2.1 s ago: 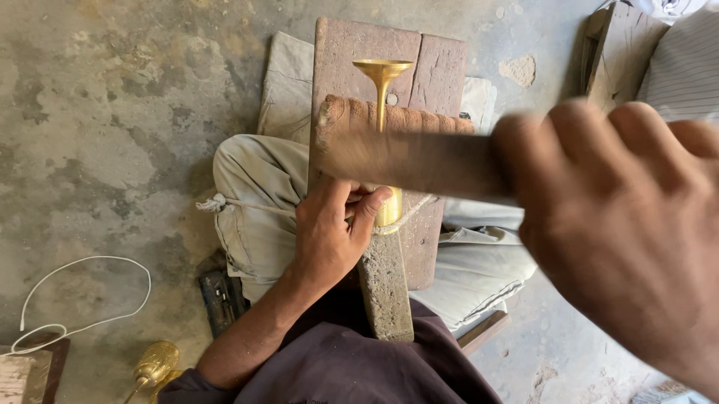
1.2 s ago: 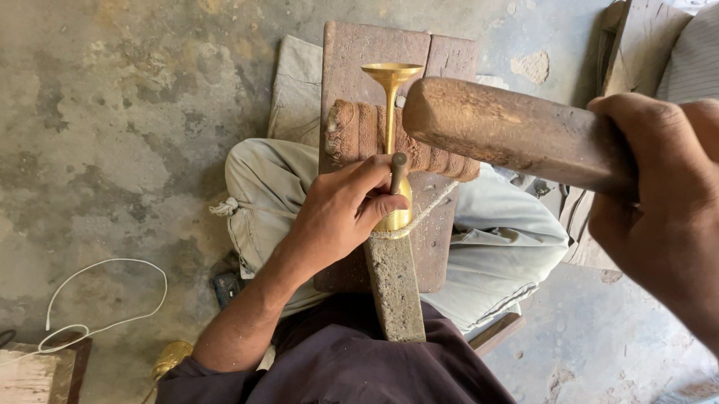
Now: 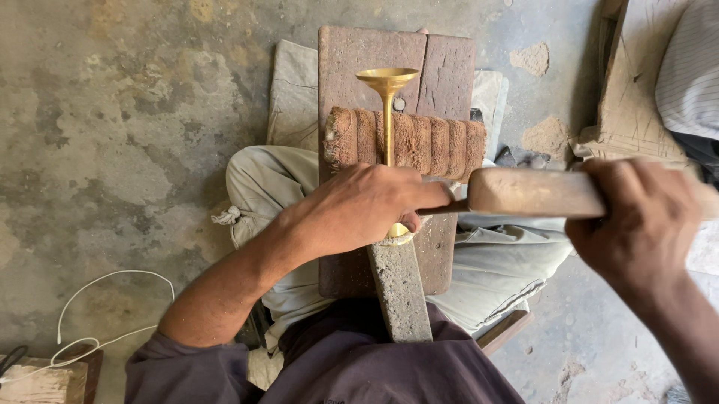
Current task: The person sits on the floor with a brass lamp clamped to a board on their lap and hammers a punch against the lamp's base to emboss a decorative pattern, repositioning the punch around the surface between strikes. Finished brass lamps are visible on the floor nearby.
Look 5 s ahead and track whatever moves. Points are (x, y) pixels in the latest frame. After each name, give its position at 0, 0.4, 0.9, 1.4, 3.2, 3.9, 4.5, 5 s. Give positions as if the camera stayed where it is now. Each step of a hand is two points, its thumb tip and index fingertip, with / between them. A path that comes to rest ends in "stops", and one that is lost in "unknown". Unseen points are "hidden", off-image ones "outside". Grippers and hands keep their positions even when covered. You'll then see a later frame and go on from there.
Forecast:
wooden mallet stick: (579, 194) (541, 159) (432, 87) (532, 125) (455, 306) (455, 306) (453, 275) (489, 276)
metal punch: (444, 208) (356, 165) (349, 176) (388, 199) (347, 299) (345, 240) (435, 186) (402, 162)
left hand: (413, 200)/(452, 197) (374, 194)/(356, 182) (369, 206)/(358, 187) (389, 218)/(394, 197) (375, 319)/(356, 299) (366, 264)/(353, 247) (448, 211)/(432, 166) (426, 182)/(408, 166)
right hand: (584, 183)/(588, 167) (554, 174)/(556, 138) (484, 103)/(463, 74) (530, 159)/(543, 133) unknown

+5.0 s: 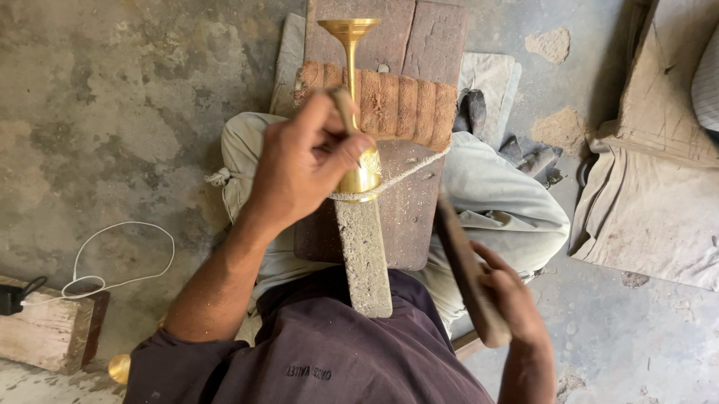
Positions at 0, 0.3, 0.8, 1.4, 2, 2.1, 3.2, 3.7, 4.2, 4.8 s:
wooden mallet stick: (470, 269) (523, 236) (514, 226) (513, 227) (565, 194) (578, 181) (574, 103) (517, 179) (562, 194) (534, 207)
metal punch: (347, 116) (324, 95) (338, 94) (340, 146) (362, 132) (370, 133) (406, 133) (423, 151) (420, 160) (399, 167)
left hand: (367, 135)/(354, 121) (345, 111)/(338, 90) (355, 124)/(346, 96) (351, 169)/(344, 143) (377, 152)/(361, 129) (382, 155)/(367, 126) (400, 158)/(401, 128) (400, 149)/(419, 147) (395, 163)/(422, 149) (372, 173)/(394, 157)
right hand: (479, 270)/(467, 236) (506, 241)/(495, 221) (478, 221)/(488, 225) (474, 221)/(485, 224) (501, 209)/(533, 193) (506, 200)/(534, 177) (529, 154)/(539, 108) (505, 201)/(518, 171) (479, 220)/(508, 195) (517, 238)/(531, 189)

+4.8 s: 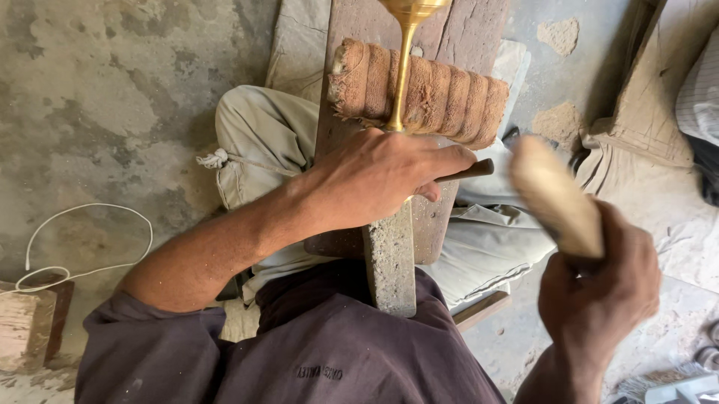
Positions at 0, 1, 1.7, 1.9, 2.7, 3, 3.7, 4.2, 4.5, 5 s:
wooden mallet stick: (562, 208) (613, 147) (586, 7) (455, 11) (416, 36) (367, 34) (400, 49) (481, 129) (513, 157) (410, 126)
metal punch: (465, 172) (331, 113) (370, 130) (351, 121) (331, 130) (333, 142) (347, 160) (374, 168) (364, 178) (349, 192)
goblet-shaped brass lamp: (399, 110) (399, 110) (399, 110) (399, 110) (399, 110) (399, 110) (399, 110) (399, 110) (399, 110) (396, 128)
left hand: (433, 175)/(463, 161) (357, 135)/(341, 123) (374, 150)/(370, 127) (367, 145)/(358, 129) (355, 147)/(343, 144) (357, 157)/(348, 153) (370, 174)/(357, 162) (386, 180)/(374, 166) (384, 167)/(372, 160) (364, 206)/(353, 192)
right hand: (577, 249)/(604, 205) (556, 218)/(618, 200) (591, 106)/(612, 67) (526, 66)/(514, 15) (481, 18)/outside (462, 22)/outside (503, 61)/(473, 14) (571, 119)/(536, 61) (595, 165)/(561, 120) (393, 185)/(431, 154)

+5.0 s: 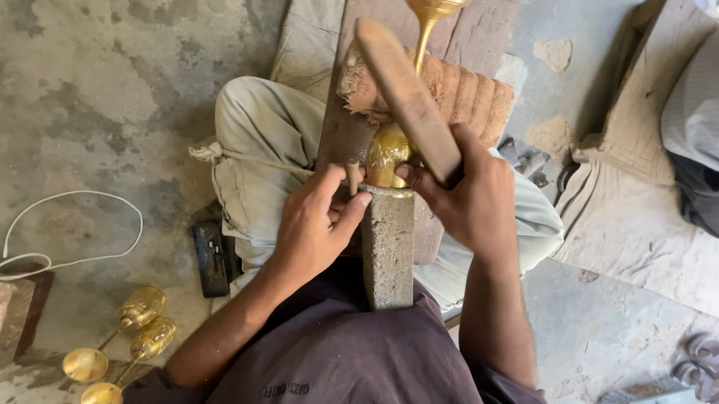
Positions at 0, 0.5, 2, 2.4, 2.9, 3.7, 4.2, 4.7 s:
wooden mallet stick: (418, 114) (518, 219) (507, 245) (515, 249) (516, 246) (516, 243) (478, 150) (420, 164)
metal punch: (353, 180) (306, 174) (341, 123) (330, 142) (327, 154) (328, 117) (232, 185) (85, 237)
left hand: (368, 195)/(356, 180) (326, 186)/(318, 172) (390, 124)/(370, 121) (341, 145)/(341, 133) (358, 180)/(336, 146) (345, 145)/(334, 127) (255, 201)/(241, 187) (103, 214)/(83, 208)
right hand: (398, 173)/(437, 145) (532, 198)/(517, 168) (475, 255)/(507, 235) (480, 254)/(509, 240) (481, 252)/(508, 240) (482, 246)/(514, 231) (461, 147)/(456, 115) (439, 169)/(403, 122)

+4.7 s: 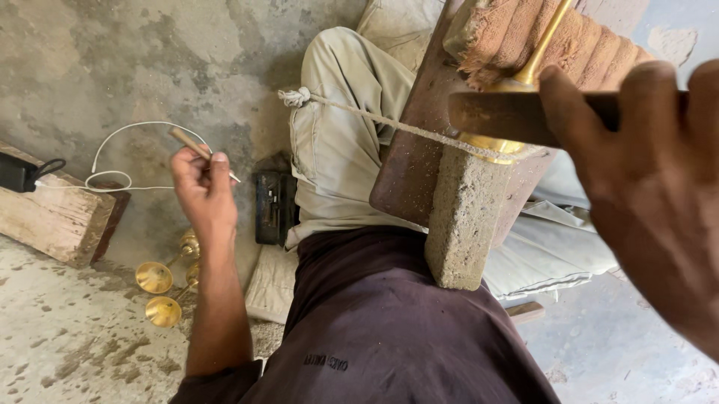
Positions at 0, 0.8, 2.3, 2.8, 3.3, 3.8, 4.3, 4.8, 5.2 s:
wooden mallet stick: (584, 118) outside (586, 76) (672, 118) outside outside (648, 240) outside (696, 93)
metal punch: (200, 151) (471, 89) (492, 125) (479, 69) (556, 88) (570, 129) (555, 179) (485, 79) (477, 112)
left hand: (218, 133)/(201, 124) (492, 119)/(477, 96) (519, 132)/(492, 123) (520, 107)/(497, 85) (548, 128)/(563, 69) (535, 138)/(587, 109) (516, 150)/(576, 156) (513, 107)/(499, 65) (512, 125)/(486, 84)
right hand: (609, 125)/(576, 67) outside outside outside outside (714, 213)/outside (675, 234)/outside outside outside

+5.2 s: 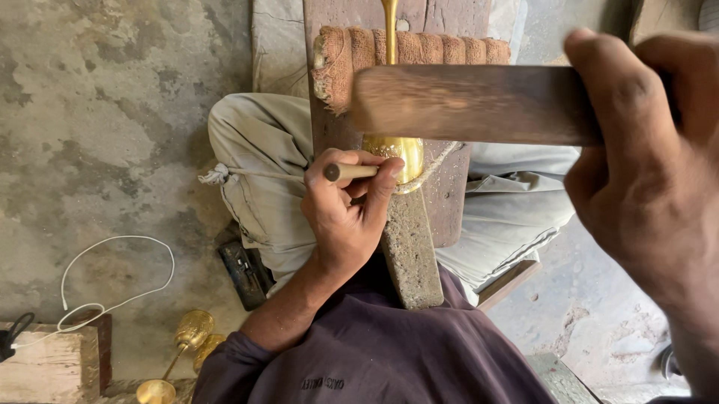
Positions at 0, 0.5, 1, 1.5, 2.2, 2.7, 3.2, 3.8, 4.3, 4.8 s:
wooden mallet stick: (522, 105) (550, 91) (542, 200) (548, 273) (587, 268) (625, 192) (595, 146) (559, 93) (443, 193) (439, 185)
metal punch: (354, 172) (403, 142) (482, 183) (465, 229) (478, 202) (453, 167) (410, 126) (340, 149) hidden hidden
left hand: (393, 168)/(348, 147) (426, 165)/(409, 132) (444, 176)/(480, 167) (436, 196)/(460, 207) (453, 186)/(472, 186) (425, 168)/(454, 157) (420, 168)/(404, 131) (385, 164)/(360, 153) (384, 188)/(364, 181) (384, 193)/(374, 181)
right hand: (617, 116)/(600, 43) (629, 105)/(604, 44) (550, 223)/(576, 198) (501, 236)/(546, 236) (515, 241)/(574, 231) (564, 209)/(615, 187) (590, 146)/(606, 120) (591, 142)/(611, 98) (504, 164)/(473, 113) (487, 185)/(453, 117)

